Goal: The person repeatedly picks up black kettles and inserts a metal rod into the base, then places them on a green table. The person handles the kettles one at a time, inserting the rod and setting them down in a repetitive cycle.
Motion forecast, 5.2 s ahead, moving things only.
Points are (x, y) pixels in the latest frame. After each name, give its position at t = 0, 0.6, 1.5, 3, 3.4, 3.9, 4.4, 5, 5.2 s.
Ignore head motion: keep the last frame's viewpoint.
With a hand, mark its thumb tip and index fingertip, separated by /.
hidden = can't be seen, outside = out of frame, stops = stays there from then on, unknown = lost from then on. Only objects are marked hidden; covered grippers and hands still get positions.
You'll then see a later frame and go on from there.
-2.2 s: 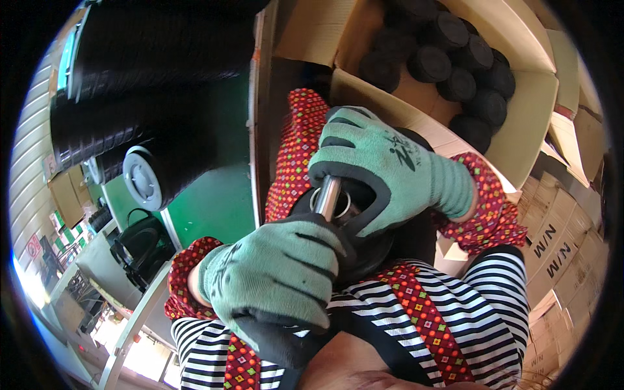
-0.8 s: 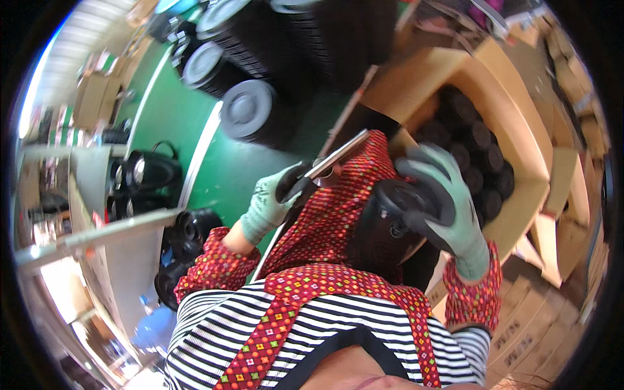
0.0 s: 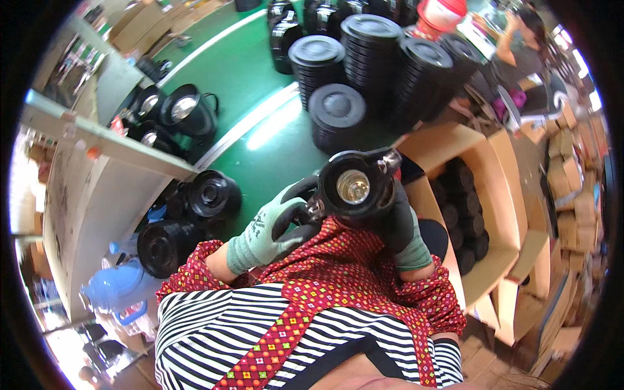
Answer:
metal T-handle wrench: (344, 177) (324, 176) stops
black kettle: (356, 187) (241, 57) (260, 33) stops
black kettle: (187, 112) (187, 112) (188, 108) (347, 222) (297, 205) (305, 191) (374, 214) (397, 234) (411, 237)
round black base cap: (337, 106) (337, 106) (337, 106) (337, 106) (337, 109) (354, 171) (433, 229) (455, 258) (450, 253)
left hand: (314, 237)/(316, 209) (251, 65)/(248, 73) (217, 117)/(193, 96) (340, 220)/(357, 193) (286, 205)/(299, 186) (315, 213)/(328, 191) (348, 217)/(349, 183) (367, 216)/(371, 191) (364, 210)/(371, 180)
right hand: (391, 181)/(368, 174) (349, 206)/(346, 195) (341, 207)/(340, 194) (407, 216)/(386, 201) (322, 130)/(336, 91) (346, 202)/(368, 135) (418, 253)/(433, 197) (430, 267)/(464, 211) (454, 230)/(445, 202)

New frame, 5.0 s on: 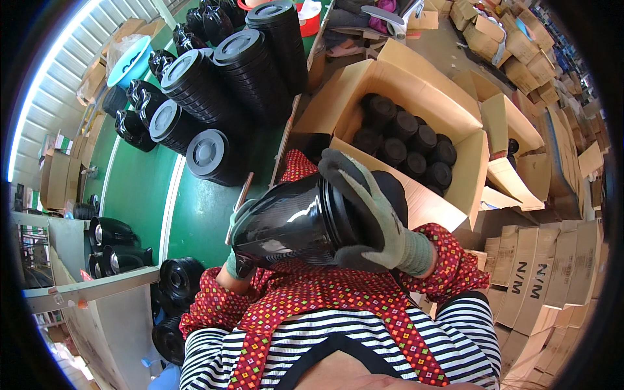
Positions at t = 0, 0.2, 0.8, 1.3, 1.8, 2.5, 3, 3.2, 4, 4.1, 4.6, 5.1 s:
metal T-handle wrench: (239, 205) (239, 205) (239, 205) (239, 205) (239, 205) (239, 205) (241, 202) (245, 202) (327, 163) (343, 156) (345, 163) (357, 152)
black kettle: (291, 222) (302, 216) (294, 223) (296, 224) (291, 222) (331, 199) (342, 231) (340, 234) (334, 209) (334, 205) (328, 183) (357, 183)
round black base cap: (343, 212) (366, 198) (360, 210) (358, 217) (342, 221) (388, 187) (340, 189) (339, 196) (338, 182) (338, 179) (336, 167) (356, 163)
left hand: (281, 217)/(276, 193) (262, 219)/(245, 193) (265, 224)/(253, 197) (269, 228)/(265, 198) (287, 228)/(293, 197) (297, 209)/(287, 179) (239, 226)/(221, 196) (241, 223)/(233, 200) (380, 190)/(388, 167) (390, 193)/(398, 166) (407, 203)/(410, 172) (318, 135)/(343, 160)
right hand: (337, 233)/(335, 155) (353, 175)/(337, 153) (353, 182)/(328, 172) (356, 215)/(353, 162) (343, 278)/(335, 192) (371, 167)/(355, 160) (327, 176)/(335, 181) (326, 181)/(330, 178) (334, 174)/(320, 162) (340, 180)/(324, 167) (333, 188)/(321, 173) (369, 202)/(363, 168)

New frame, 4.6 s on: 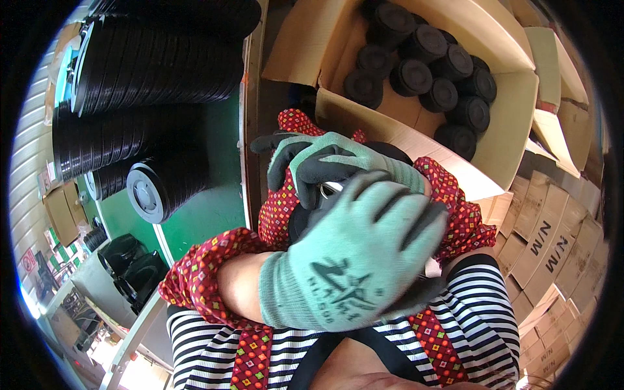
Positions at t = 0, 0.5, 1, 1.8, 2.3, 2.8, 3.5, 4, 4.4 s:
metal T-handle wrench: (331, 189) (351, 180) (346, 203) (366, 171) (343, 179) (345, 175) (229, 204) (201, 230) (201, 230)
black kettle: (307, 222) (341, 245) (342, 263) (365, 246) (338, 217) (313, 192) (345, 228) (316, 190) (124, 240)
round black base cap: (314, 210) (344, 237) (344, 244) (372, 224) (348, 208) (326, 192) (369, 190) hidden hidden
left hand: (422, 273)/(443, 212) (240, 275)/(312, 250) (325, 203)/(318, 171) (342, 211)/(359, 182) (435, 237)/(436, 205) (398, 287)/(434, 256) (257, 195)/(245, 173) (291, 284)/(241, 237) (142, 248)/(146, 237)
right hand: (321, 201)/(300, 183) (376, 219)/(368, 163) (362, 222)/(356, 155) (295, 99)/(271, 113) (300, 182)/(270, 171) (331, 171)/(315, 140) (382, 241)/(370, 174) (371, 146)/(336, 124) (255, 200)/(247, 190)

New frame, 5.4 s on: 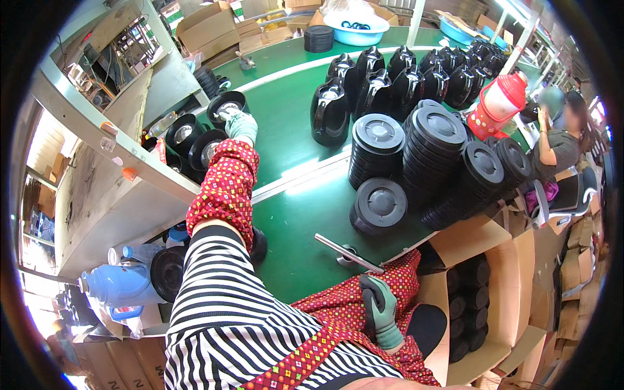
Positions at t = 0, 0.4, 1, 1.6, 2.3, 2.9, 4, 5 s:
black kettle: (227, 110) (268, 128) (368, 310) (322, 284) (335, 286) (383, 316) (392, 326) (408, 330)
round black base cap: (380, 202) (380, 202) (380, 202) (380, 202) (383, 290) (431, 345) (437, 354) (447, 355)
left hand: (251, 115)/(228, 109) (266, 146)/(256, 126) (305, 267)/(306, 230) (311, 297)/(336, 272) (324, 289)/(349, 278) (360, 286)/(379, 282) (371, 288)/(386, 292) (368, 308)/(379, 279)
right hand: (364, 291)/(365, 280) (360, 278)/(367, 251) (420, 312)/(406, 293) (362, 242)/(378, 214) (366, 310)/(401, 256) (403, 369)/(442, 316) (409, 376)/(453, 325) (431, 356)/(462, 322)

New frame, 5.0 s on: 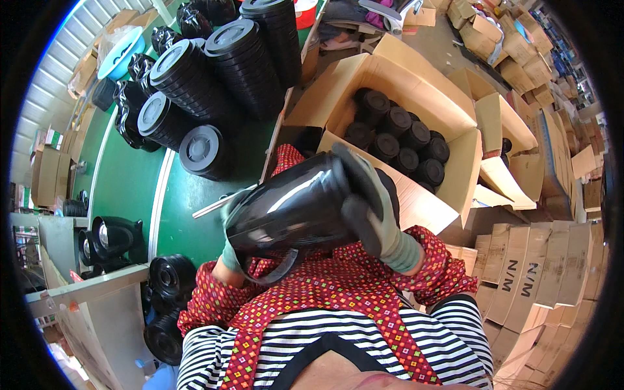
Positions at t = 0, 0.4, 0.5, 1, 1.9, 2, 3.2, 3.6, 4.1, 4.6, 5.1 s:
metal T-handle wrench: (222, 203) (222, 203) (222, 203) (222, 203) (222, 203) (222, 203) (229, 200) (261, 173) (291, 183) (330, 197) (331, 195)
black kettle: (291, 210) (298, 224) (282, 216) (290, 221) (293, 227) (290, 226) (327, 228) (330, 194) (324, 185) (319, 176) (326, 190)
round black base cap: (348, 193) (360, 202) (350, 206) (361, 216) (351, 229) (348, 228) (325, 194) (329, 188) (326, 184) (322, 180) (327, 194)
left hand: (270, 225)/(259, 194) (262, 228)/(253, 200) (249, 220)/(244, 193) (246, 229)/(251, 198) (268, 212)/(287, 199) (270, 212)/(290, 199) (210, 224)/(204, 195) (237, 200)/(237, 168) (346, 221)/(368, 173) (385, 244)/(390, 222) (354, 208)/(337, 140)
right hand: (334, 210)/(336, 151) (346, 185)/(335, 168) (353, 182)/(335, 166) (368, 205)/(342, 162) (352, 264)/(340, 173) (347, 266)/(337, 179) (343, 177)/(336, 179) (339, 193)/(332, 165) (322, 158)/(312, 158) (319, 179)/(307, 164) (337, 197)/(326, 163)

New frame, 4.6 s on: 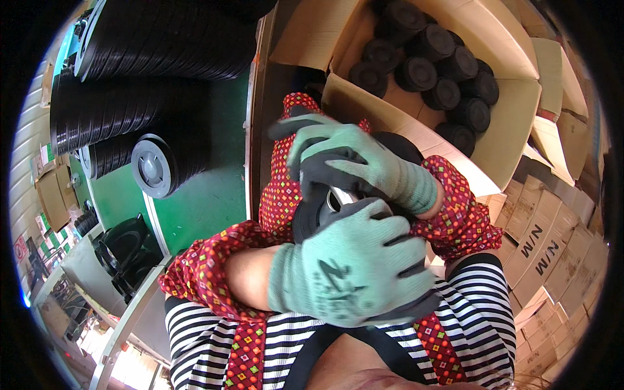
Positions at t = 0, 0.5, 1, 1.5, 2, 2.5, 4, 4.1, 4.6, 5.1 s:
metal T-handle wrench: (339, 198) (341, 191) (343, 184) (327, 150) (224, 174) (218, 196) stops
black kettle: (312, 219) (324, 234) (335, 246) (329, 248) (315, 274) (221, 264) (86, 147) stops
black kettle: (124, 241) (124, 241) (124, 241) (124, 241) (124, 241) (124, 241) (119, 232) (117, 235) (139, 291) (243, 288)
round black base cap: (320, 210) (329, 222) (337, 232) (333, 204) (339, 172) hidden hidden hidden hidden hidden
round black base cap: (320, 210) (329, 222) (337, 232) (333, 204) (339, 172) hidden hidden hidden hidden hidden
left hand: (395, 308)/(410, 277) (364, 263)/(342, 149) (308, 202)/(317, 158) (303, 169)/(300, 132) (226, 194)/(213, 189) (270, 274)/(230, 235) (141, 218)/(125, 221) (136, 221)/(123, 223) (189, 270)/(172, 268) (243, 264)/(240, 228)
right hand: (320, 184)/(301, 160) (347, 207)/(330, 155) (352, 224)/(370, 159) (358, 186)/(363, 128) (353, 218)/(351, 158) (322, 122)/(283, 120) (272, 172)/(266, 164) (264, 174)/(259, 164) (149, 250)/(169, 196) (274, 267)/(249, 212)

